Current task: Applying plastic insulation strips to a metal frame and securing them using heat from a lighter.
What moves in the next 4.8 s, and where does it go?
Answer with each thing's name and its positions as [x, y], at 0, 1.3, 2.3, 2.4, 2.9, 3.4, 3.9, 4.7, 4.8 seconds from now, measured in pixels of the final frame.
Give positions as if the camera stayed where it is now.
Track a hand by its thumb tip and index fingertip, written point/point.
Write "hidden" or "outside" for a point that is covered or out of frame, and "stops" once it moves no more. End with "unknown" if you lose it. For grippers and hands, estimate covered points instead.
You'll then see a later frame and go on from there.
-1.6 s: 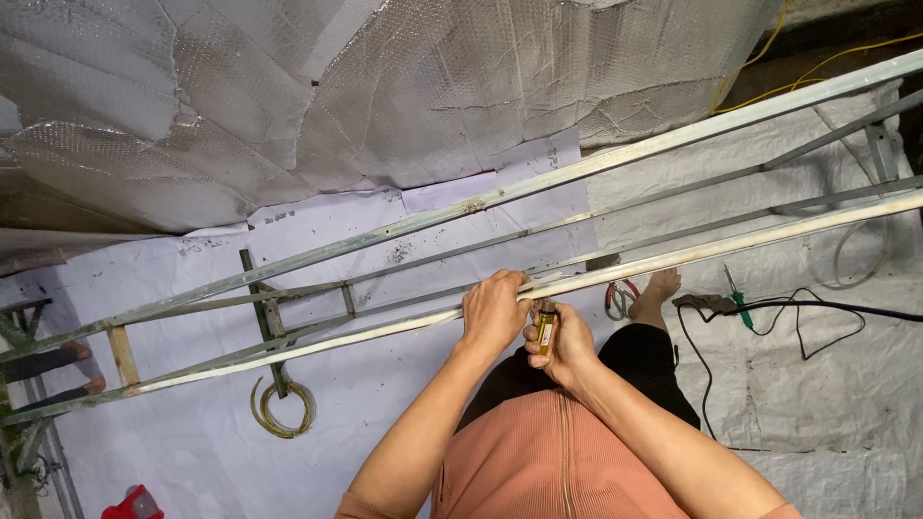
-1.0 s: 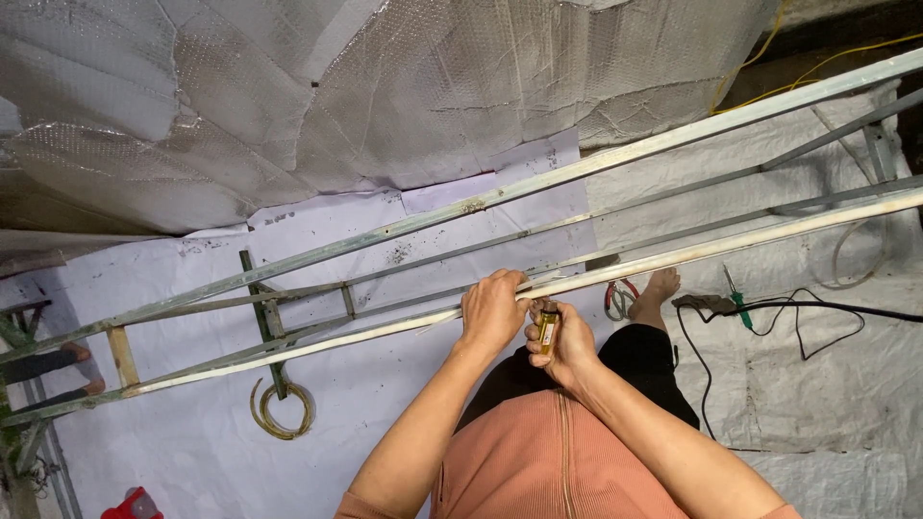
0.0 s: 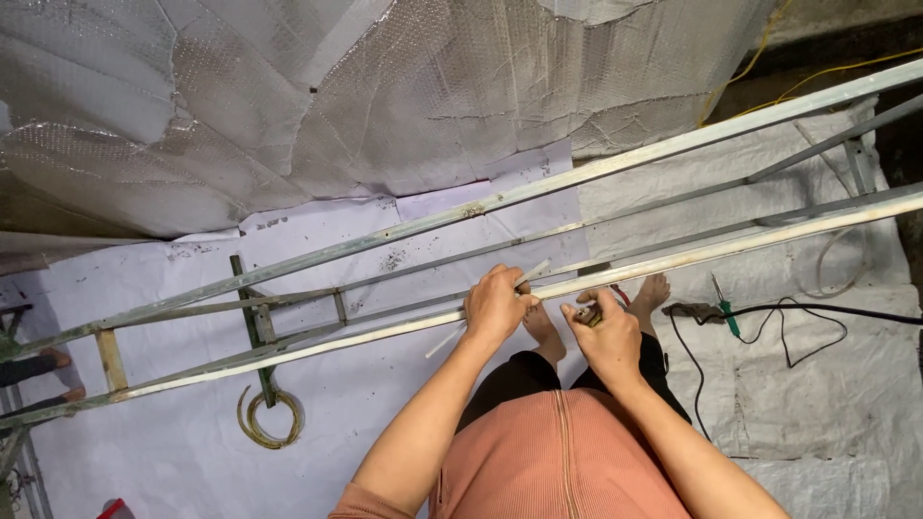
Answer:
yellow lighter: [588, 316] [579, 313] [558, 331] [560, 331] [564, 331] [564, 326] [563, 346] [649, 312] [669, 306]
right hand: [563, 312]/[578, 305] [551, 316]/[576, 285] [564, 304]/[548, 324] [565, 303]/[549, 326] [554, 297]/[559, 321] [548, 296]/[558, 315] [573, 346]/[560, 291] [650, 315]/[642, 266] [670, 310]/[665, 260]

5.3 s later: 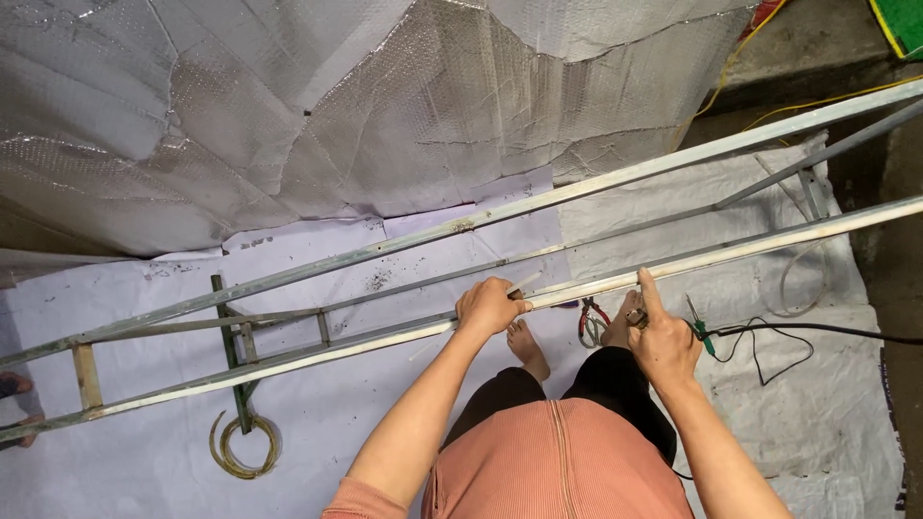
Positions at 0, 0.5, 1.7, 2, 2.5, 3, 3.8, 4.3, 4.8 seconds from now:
yellow lighter: [636, 319] [628, 318] [538, 340] [536, 337] [531, 342] [529, 343] [529, 343] [528, 343] [562, 332]
translucent white plastic stick: [480, 308] [478, 308] [460, 312] stops
left hand: [525, 308]/[515, 307] [520, 303]/[513, 302] [501, 314]/[502, 304] stops
right hand: [636, 318]/[643, 271] [624, 318]/[640, 269] [541, 306]/[528, 332] [539, 314]/[528, 331] [532, 317]/[520, 334] [530, 317]/[519, 333] [530, 318]/[520, 335] [525, 320]/[520, 337] [533, 330]/[547, 330]

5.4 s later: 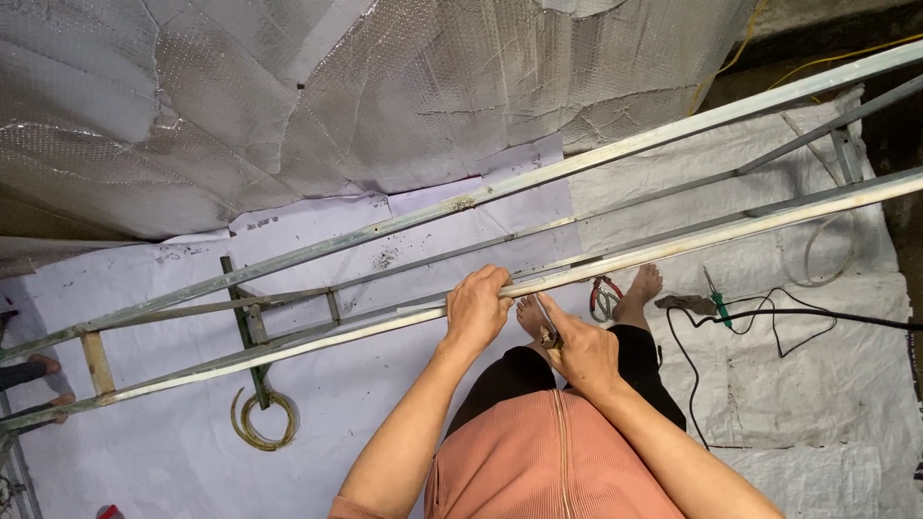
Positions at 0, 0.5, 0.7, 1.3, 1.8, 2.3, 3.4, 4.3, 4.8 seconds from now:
yellow lighter: [549, 337] [554, 338] [572, 320] [637, 334] [590, 380] [600, 334] [598, 326] [592, 322] [557, 278]
translucent white plastic stick: [467, 294] [467, 294] [468, 294] [473, 294] [515, 344] [471, 304] [472, 287] stops
left hand: [509, 302]/[507, 292] [509, 301]/[506, 292] [510, 302]/[508, 292] [516, 306]/[512, 293] [542, 351]/[544, 360] [526, 294]/[504, 285] [521, 288]/[515, 287] [516, 289]/[514, 290] [515, 289]/[515, 281]
right hand: [544, 330]/[539, 296] [550, 337]/[550, 299] [554, 310]/[565, 300] [617, 319]/[625, 327] [564, 380]/[539, 355] [570, 327]/[584, 340] [575, 318]/[572, 322] [571, 319]/[569, 319] [556, 287]/[552, 271]

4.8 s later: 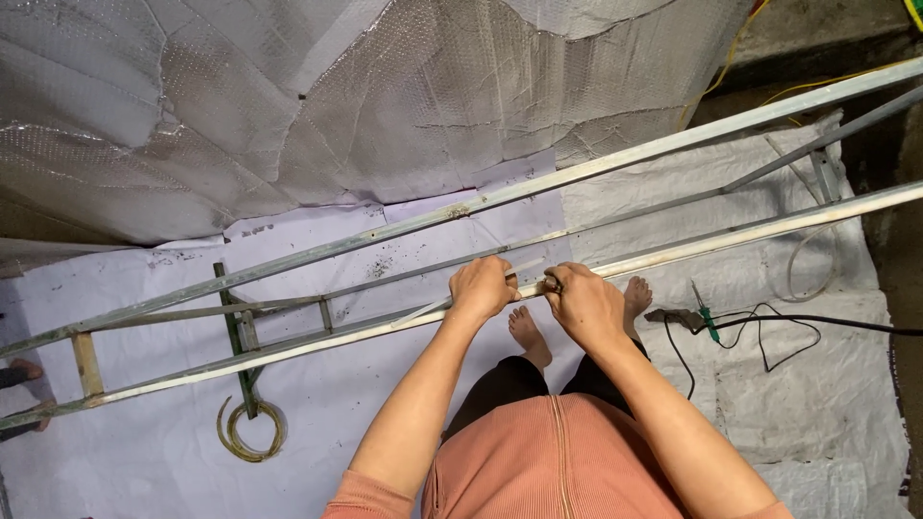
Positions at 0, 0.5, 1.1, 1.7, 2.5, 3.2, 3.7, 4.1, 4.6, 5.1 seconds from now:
yellow lighter: [552, 284] [553, 283] [556, 284] [556, 283] [578, 266] [571, 265] [569, 263] [570, 264] [569, 262] [624, 262]
translucent white plastic stick: [467, 293] [468, 292] [473, 292] [471, 295] [493, 304] [500, 331] stops
left hand: [511, 295]/[511, 287] [515, 294]/[510, 276] [516, 293]/[517, 280] [512, 295]/[511, 291] [544, 292]/[525, 281] [536, 298]/[517, 291] [537, 294]/[521, 295] [537, 295]/[523, 299] stops
right hand: [552, 292]/[547, 277] [541, 290]/[545, 279] [543, 292]/[549, 281] [550, 295]/[558, 287] [561, 288]/[583, 267] [564, 287]/[578, 267] [561, 285]/[578, 266] [563, 288]/[580, 268] [562, 288]/[577, 265] [604, 283]/[594, 272]

